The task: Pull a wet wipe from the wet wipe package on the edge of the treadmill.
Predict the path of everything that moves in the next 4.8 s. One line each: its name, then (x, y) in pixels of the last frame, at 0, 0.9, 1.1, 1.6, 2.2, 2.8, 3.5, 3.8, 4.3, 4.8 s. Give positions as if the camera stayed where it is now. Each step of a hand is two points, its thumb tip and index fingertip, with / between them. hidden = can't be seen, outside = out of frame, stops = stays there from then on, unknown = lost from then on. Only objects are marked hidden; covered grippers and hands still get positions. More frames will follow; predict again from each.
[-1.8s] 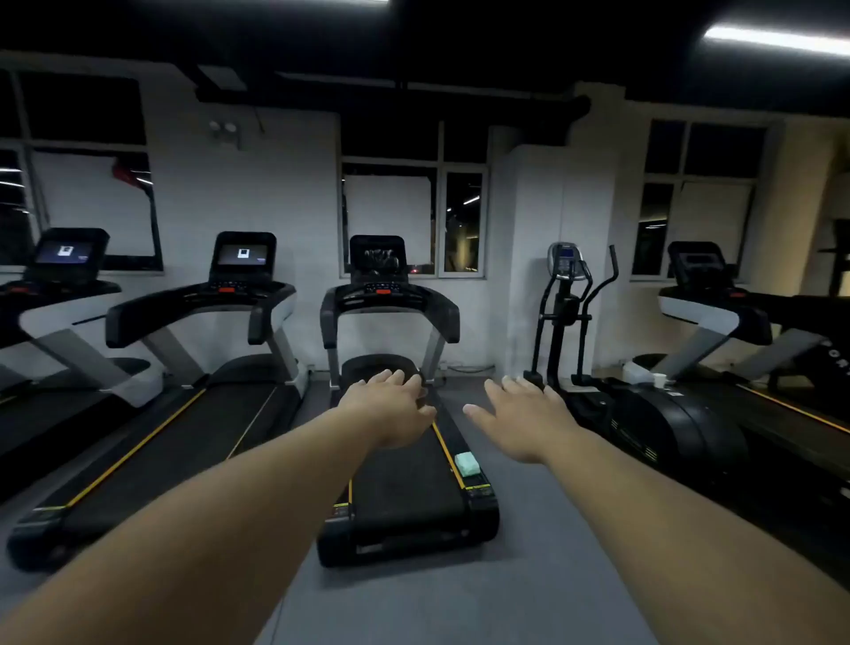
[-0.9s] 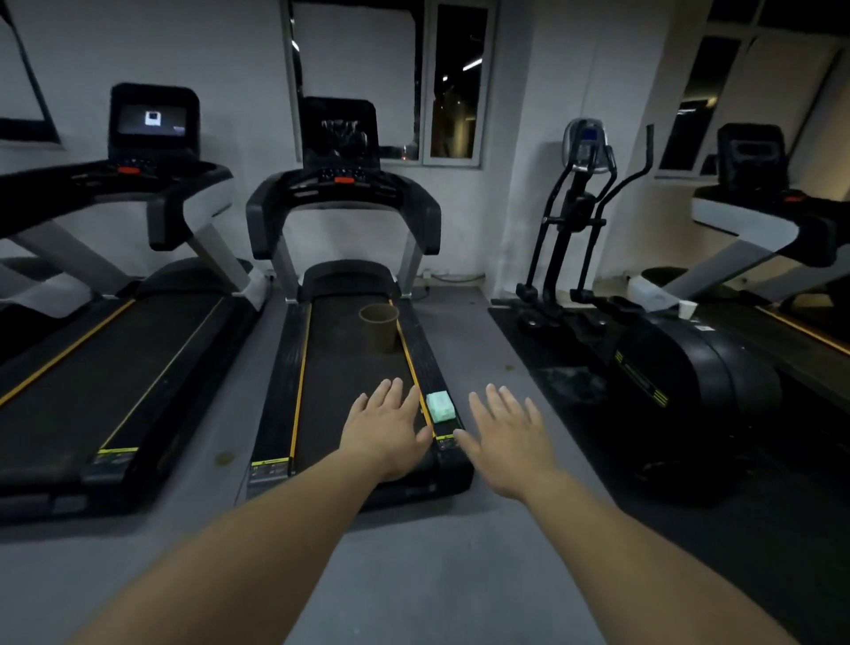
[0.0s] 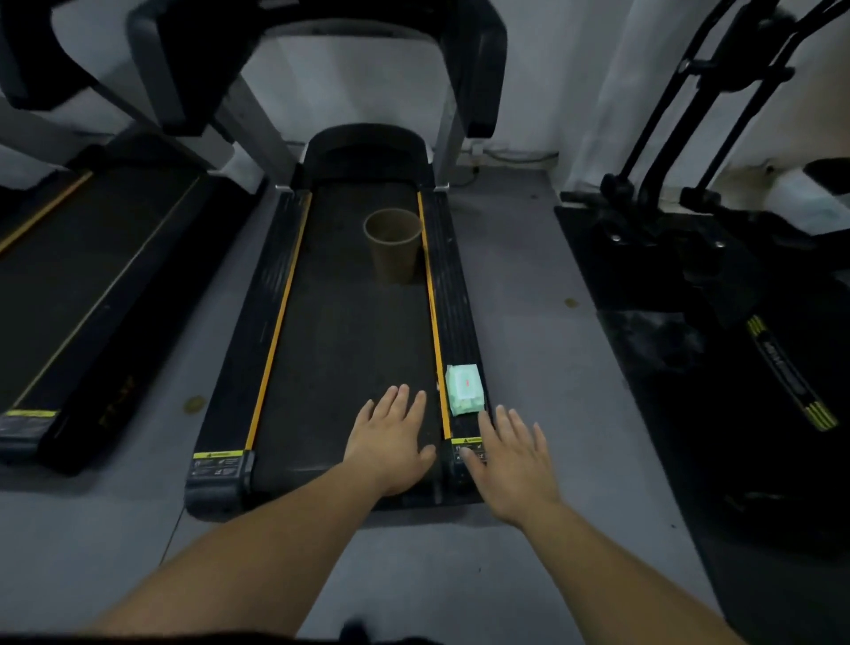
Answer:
white wet wipe: hidden hidden hidden hidden hidden (464, 381) (470, 352) (495, 349) (493, 404) (464, 393)
white flip lid of the green wet wipe package: (465, 386) (465, 386) (462, 381) (476, 371) (470, 356) (470, 356) (470, 356) (470, 356) (481, 376) hidden
left hand: (432, 439)/(421, 384) (454, 396)/(447, 358) (456, 403)/(447, 365) (460, 403)/(453, 365) (462, 401)/(453, 365) (465, 400)/(456, 364) (464, 400)/(457, 366) (467, 377)/(456, 358) (463, 376)/(446, 356) (452, 362)/(446, 353)
right hand: (464, 443)/(482, 404) (456, 383)/(471, 372) (453, 385)/(474, 376) (480, 378)/(483, 380) (465, 390)/(466, 386) (465, 381)/(464, 382) (476, 344)/(476, 347) (509, 334)/(506, 339) (496, 376)/(498, 380) (467, 369)/(462, 374)

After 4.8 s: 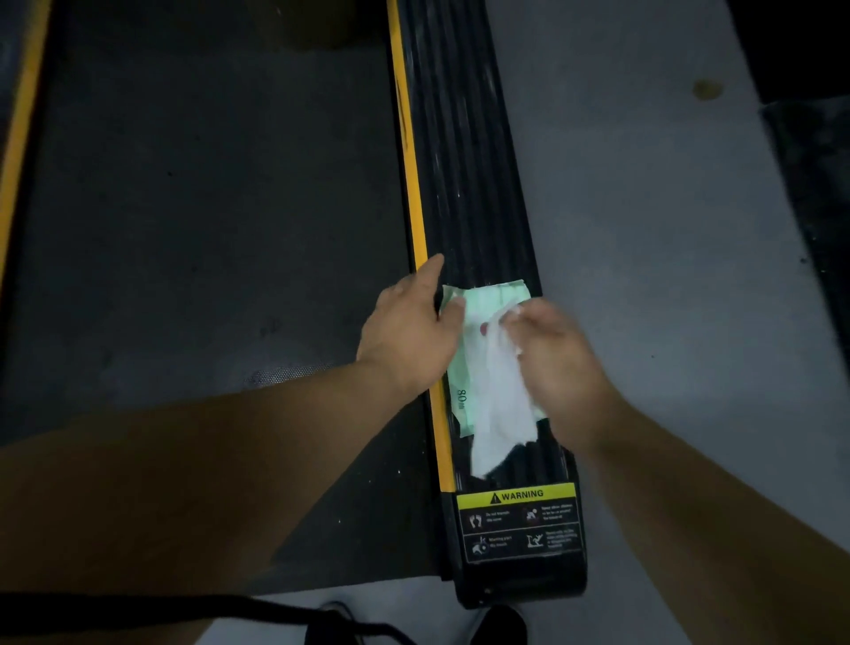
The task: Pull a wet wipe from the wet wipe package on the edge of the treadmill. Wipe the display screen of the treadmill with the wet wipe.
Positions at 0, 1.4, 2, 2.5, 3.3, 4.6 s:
white wet wipe: (499, 392) (539, 345) (604, 301) (533, 260) (540, 175) hidden
left hand: (461, 291)/(441, 254) (639, 301)/(567, 302) (636, 256)/(588, 287) (502, 210)/(505, 232) (473, 129)/(456, 23) unknown
right hand: (510, 313)/(493, 329) (626, 170)/(567, 237) (637, 185)/(585, 220) (564, 305)/(569, 208) (511, 104)/(493, 128) unknown

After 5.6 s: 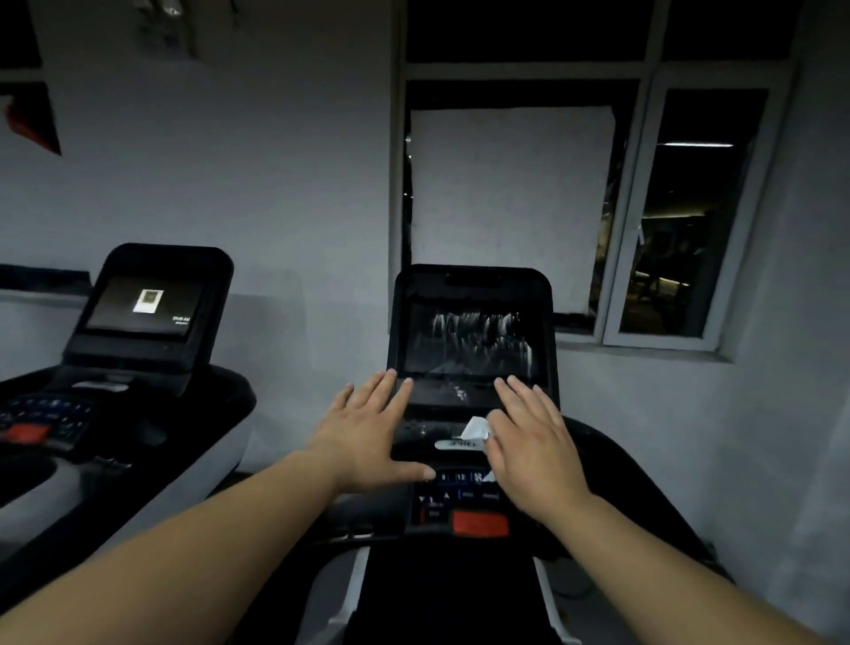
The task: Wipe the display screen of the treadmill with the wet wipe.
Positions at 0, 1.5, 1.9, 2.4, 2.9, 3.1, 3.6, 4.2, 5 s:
white wet wipe: (475, 430) (411, 312) (415, 343) (412, 304) (412, 317) (414, 312) (425, 340) (437, 349) (448, 311)
left hand: (435, 469)/(408, 372) (404, 351)/(401, 310) (401, 352)/(400, 310) (401, 356)/(401, 311) (402, 356)/(400, 311) (401, 356)/(401, 312) (417, 353)/(412, 309) (425, 352)/(419, 309) (435, 353)/(429, 310)
right hand: (489, 436)/(497, 442) (422, 319)/(417, 311) (413, 363)/(413, 347) (415, 316)/(411, 307) (414, 332)/(408, 323) (412, 328)/(410, 319) (428, 354)/(426, 348) (440, 362)/(437, 356) (449, 324)/(448, 314)

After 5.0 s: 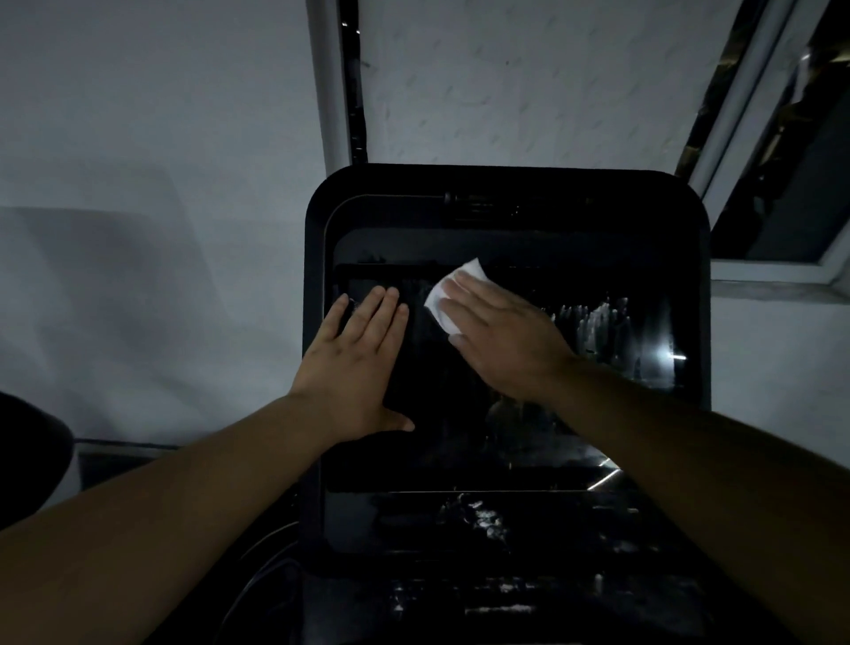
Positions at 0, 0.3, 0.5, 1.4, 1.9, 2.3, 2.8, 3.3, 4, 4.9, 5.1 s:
white wet wipe: (453, 293) (446, 410) (446, 324) (426, 391) (447, 354) (456, 307) (523, 288) (551, 293) (519, 309) (623, 321) (525, 352)
left hand: (421, 416)/(401, 296) (415, 415)/(397, 297) (415, 416)/(397, 298) (419, 414)/(395, 297) (418, 417)/(398, 297) (417, 416)/(397, 297) (420, 417)/(398, 295) (442, 413)/(413, 287) (480, 396)/(468, 273) (436, 401)/(469, 278) (432, 397)/(470, 278)
right hand: (456, 332)/(452, 297) (456, 455)/(442, 421) (451, 366)/(438, 333) (421, 462)/(422, 393) (427, 408)/(437, 354) (424, 353)/(440, 305) (487, 324)/(508, 284) (518, 332)/(538, 290) (490, 350)/(503, 309) (586, 350)/(608, 317) (492, 397)/(508, 348)

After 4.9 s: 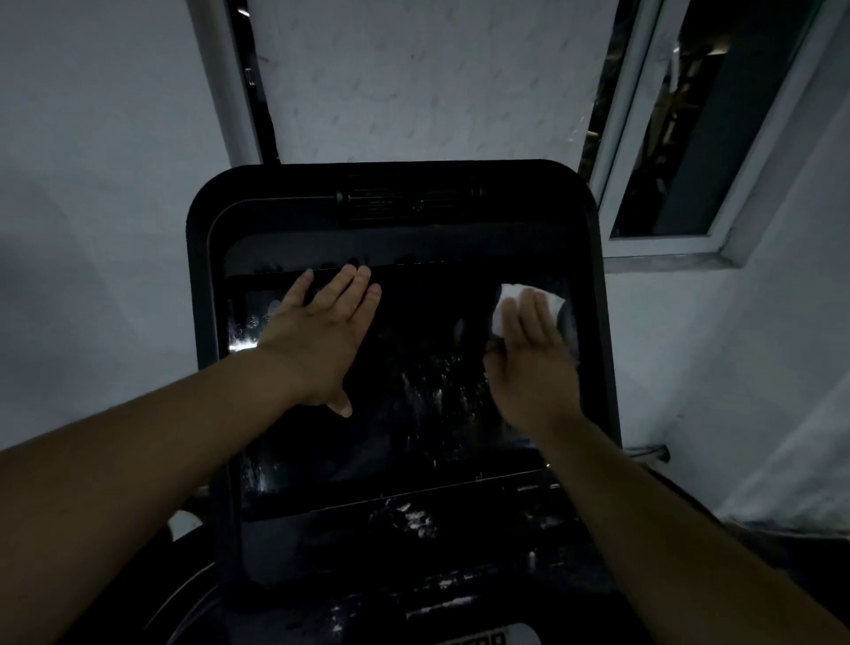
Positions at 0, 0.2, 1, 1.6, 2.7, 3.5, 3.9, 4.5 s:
white wet wipe: (526, 307) (436, 348) (544, 338) (529, 333) (475, 394) (543, 385) (545, 394) (553, 277)
right hand: (493, 339)/(514, 304) (407, 397)/(420, 346) (514, 370)/(536, 339) (501, 369)/(516, 339) (444, 440)/(462, 394) (493, 416)/(534, 384) (507, 432)/(536, 392) (515, 313)/(538, 275)

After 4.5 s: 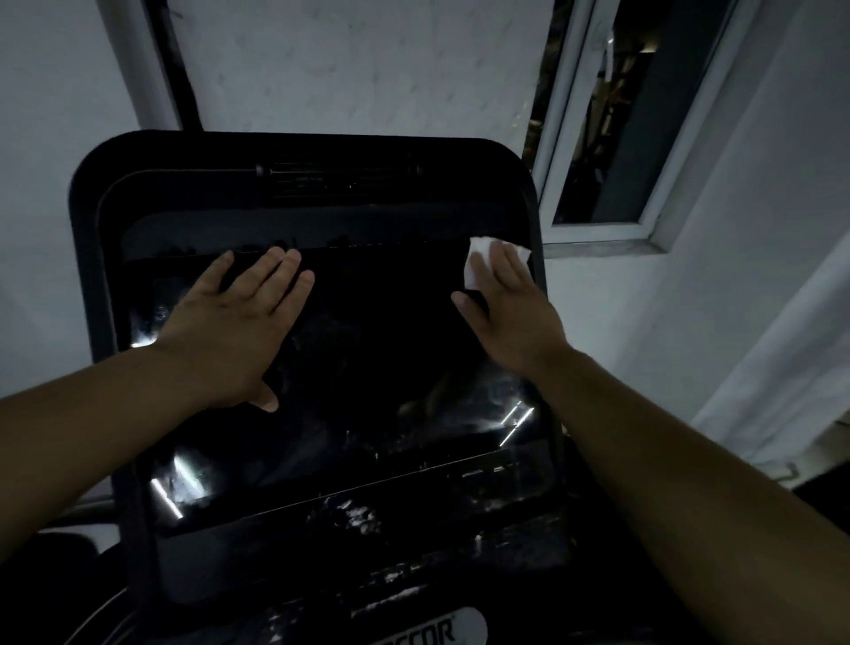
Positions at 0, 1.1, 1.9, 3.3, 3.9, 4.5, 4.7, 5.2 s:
white wet wipe: (494, 259) (475, 279) (391, 254) (494, 407) (410, 423) (337, 450) (332, 460) (420, 399)
right hand: (457, 297)/(480, 258) (431, 319)/(461, 279) (358, 282)/(378, 247) (441, 451)/(486, 406) (346, 475)/(390, 423) (262, 519)/(305, 455) (274, 531)/(307, 464) (371, 457)/(397, 398)

